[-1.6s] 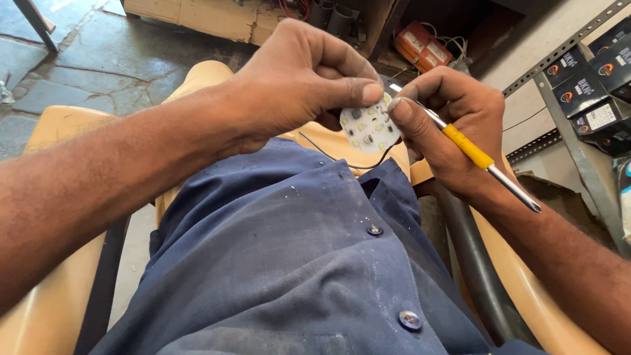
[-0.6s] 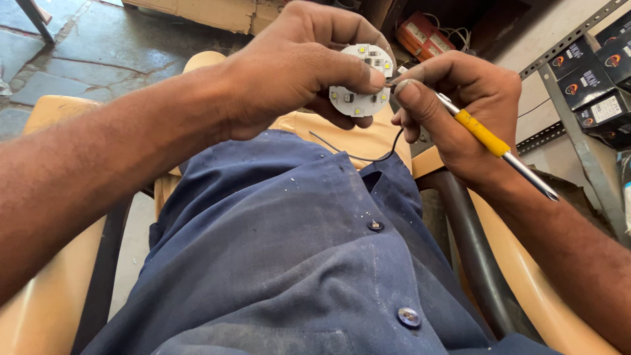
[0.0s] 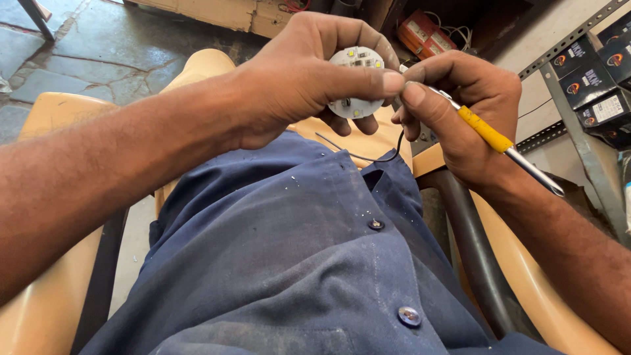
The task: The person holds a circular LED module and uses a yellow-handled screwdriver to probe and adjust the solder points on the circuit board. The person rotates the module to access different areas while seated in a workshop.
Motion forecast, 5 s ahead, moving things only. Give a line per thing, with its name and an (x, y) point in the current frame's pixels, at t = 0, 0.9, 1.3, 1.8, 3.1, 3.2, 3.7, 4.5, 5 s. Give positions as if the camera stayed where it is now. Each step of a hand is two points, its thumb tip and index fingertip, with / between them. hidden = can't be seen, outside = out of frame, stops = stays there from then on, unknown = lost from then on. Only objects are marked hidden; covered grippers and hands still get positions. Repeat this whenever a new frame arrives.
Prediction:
round white LED module: (356, 82) (341, 83) (338, 66) (318, 38) (358, 102) (356, 96) (370, 140) (372, 119) (370, 122)
yellow-handled screwdriver: (484, 130) (479, 133) (498, 124) (528, 97) (554, 63) (549, 66) (543, 67) stops
black wire: (392, 158) (393, 160) (402, 147) (385, 111) (447, 77) (445, 70) (449, 97) (447, 104) (451, 100)
left hand: (400, 85)/(392, 77) (390, 81)/(386, 79) (384, 55)/(379, 59) (355, 9)/(351, 28) (385, 97)/(393, 81) (378, 81)/(390, 65) (388, 147)/(368, 151) (380, 126)/(387, 111) (391, 99)/(394, 108)
right hand: (412, 88)/(405, 90) (408, 90)/(411, 84) (449, 63)/(422, 69) (487, 51)/(420, 79) (516, 41)/(498, 49) (511, 45)/(493, 53) (506, 49)/(486, 57) (503, 53)/(487, 57) (501, 49)/(483, 57)

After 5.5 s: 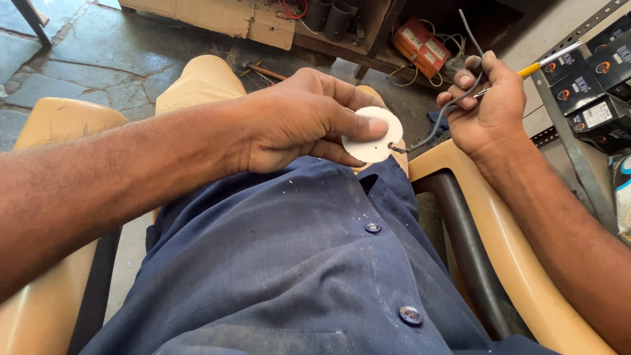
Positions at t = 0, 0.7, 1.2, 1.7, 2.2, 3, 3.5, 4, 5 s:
round white LED module: (373, 135) (371, 133) (369, 128) (366, 120) (367, 122) (363, 129) (362, 129) stops
left hand: (382, 125)/(392, 116) (383, 115)/(391, 118) (383, 114)/(389, 115) (381, 93)/(385, 106) (381, 89)/(385, 111) (369, 113)/(387, 109) (365, 117)/(384, 106) (354, 124)/(394, 100) (365, 108)/(373, 120)

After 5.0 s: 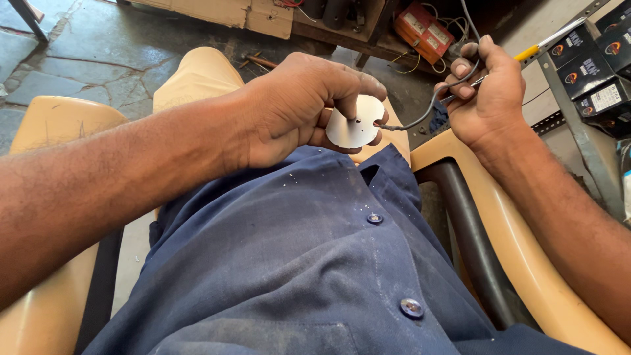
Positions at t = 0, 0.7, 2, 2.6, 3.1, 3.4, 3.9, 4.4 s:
round white LED module: (356, 121) (356, 120) (366, 124) (358, 126) (352, 106) (353, 102) (356, 100) (358, 104)
yellow-handled screwdriver: (525, 55) (525, 54) (489, 73) (483, 75) (464, 79) (448, 83) (440, 80) (441, 83)
black wire: (443, 88) (442, 89) (445, 105) (438, 106) (427, 132) (418, 146) stops
left hand: (363, 97)/(372, 109) (363, 103)/(383, 101) (358, 135)/(376, 92) (371, 93)/(379, 111) (364, 104)/(366, 91) (364, 99)/(365, 88) (371, 105)/(365, 86) (372, 107)/(366, 88)
right hand: (487, 38)/(471, 51) (487, 38)/(471, 50) (497, 33)/(484, 55) (485, 44)/(481, 66) (444, 51)/(446, 69) (382, 89)/(379, 88) (386, 97)/(386, 100) (387, 97)/(389, 99)

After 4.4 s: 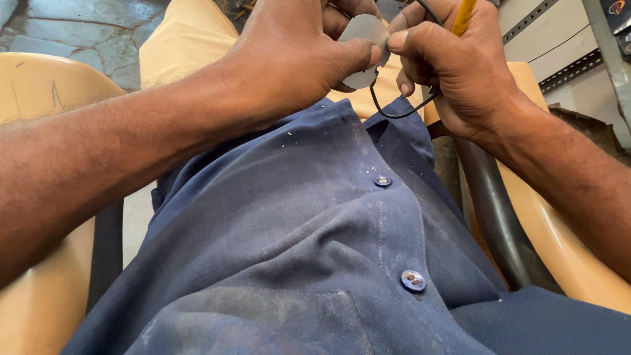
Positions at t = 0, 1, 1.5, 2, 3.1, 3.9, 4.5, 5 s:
round white LED module: (362, 49) (362, 49) (365, 49) (365, 48) (331, 6) (349, 27) (353, 77) (358, 108)
yellow-handled screwdriver: (463, 17) (464, 18) (466, 13) (467, 11) (481, 46) outside outside outside
black wire: (429, 101) (429, 99) (431, 99) (430, 99) (447, 31) (445, 42) (442, 57) (445, 67)
left hand: (379, 51)/(372, 28) (379, 51)/(374, 27) (374, 52)/(372, 38) (379, 53)/(375, 34) outside outside (381, 28)/(372, 59) (349, 124)/(377, 112)
right hand: (397, 38)/(399, 42) (397, 41)/(397, 39) (403, 43)/(396, 40) (403, 36)/(396, 42) outside/(513, 4) outside outside outside

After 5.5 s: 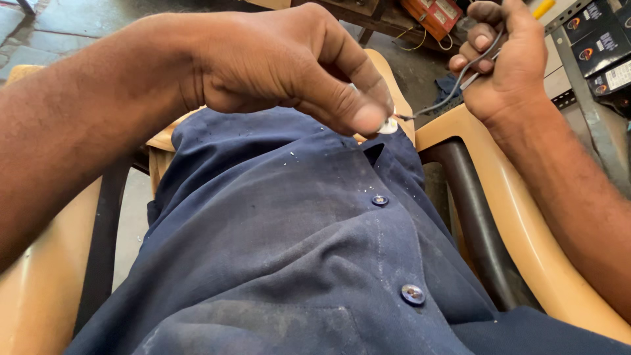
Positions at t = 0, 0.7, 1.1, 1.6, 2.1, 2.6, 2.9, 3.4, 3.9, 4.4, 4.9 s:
round white LED module: (378, 118) (363, 93) (368, 66) (347, 42) (344, 17) (363, 96) (371, 94) (355, 93) (357, 97) stops
yellow-handled screwdriver: (541, 9) (511, 22) (513, 20) (511, 12) (506, 13) outside (615, 104) (497, 135) stops
black wire: (456, 87) (448, 98) (447, 86) (439, 66) (429, 42) (422, 69) (416, 92) (402, 150) stops
left hand: (365, 127)/(377, 118) (363, 112)/(380, 68) (386, 81)/(394, 44) (362, 5)/(381, 25) outside (379, 4)/(414, 79) (359, 6)/(413, 80) outside/(401, 80) outside/(406, 83) stops
right hand: outside/(480, 13) (470, 11)/(458, 27) (477, 5)/(459, 25) (482, 1)/(451, 25) outside/(431, 39) outside/(536, 9) (515, 55)/(500, 41) (437, 99)/(436, 75) (432, 106)/(425, 84) (431, 108)/(425, 86) (426, 103)/(418, 83)

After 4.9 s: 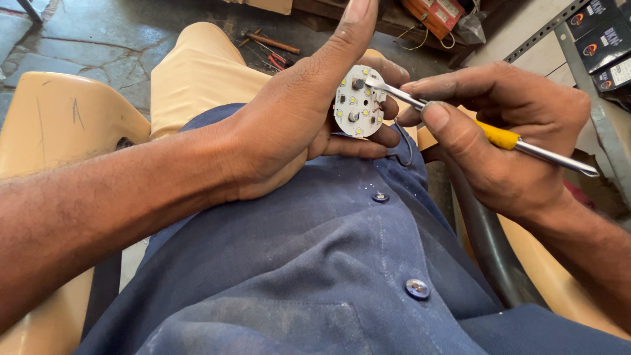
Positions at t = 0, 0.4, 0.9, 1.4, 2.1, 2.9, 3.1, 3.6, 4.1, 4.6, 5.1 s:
yellow-handled screwdriver: (494, 136) (501, 139) (506, 137) (504, 143) (499, 148) (496, 154) (501, 145) (495, 146) (495, 149) (490, 154) (491, 154)
black wire: (409, 151) (412, 151) (411, 151) (411, 152) (415, 153) (410, 154) (409, 152) (415, 157) (421, 163) (427, 169) (429, 174)
left hand: outside/(407, 85) outside/(411, 88) outside/(416, 91) outside/(413, 93) outside/(406, 95) outside/(397, 90) stops
right hand: (428, 106)/(420, 87) (437, 110)/(427, 93) (443, 111)/(434, 94) (438, 117)/(432, 97) (438, 124)/(432, 103) (438, 122)/(432, 101) (438, 120)/(431, 98) (433, 124)/(419, 103) (433, 122)/(418, 107) (426, 132)/(420, 108) (425, 131)/(418, 106)

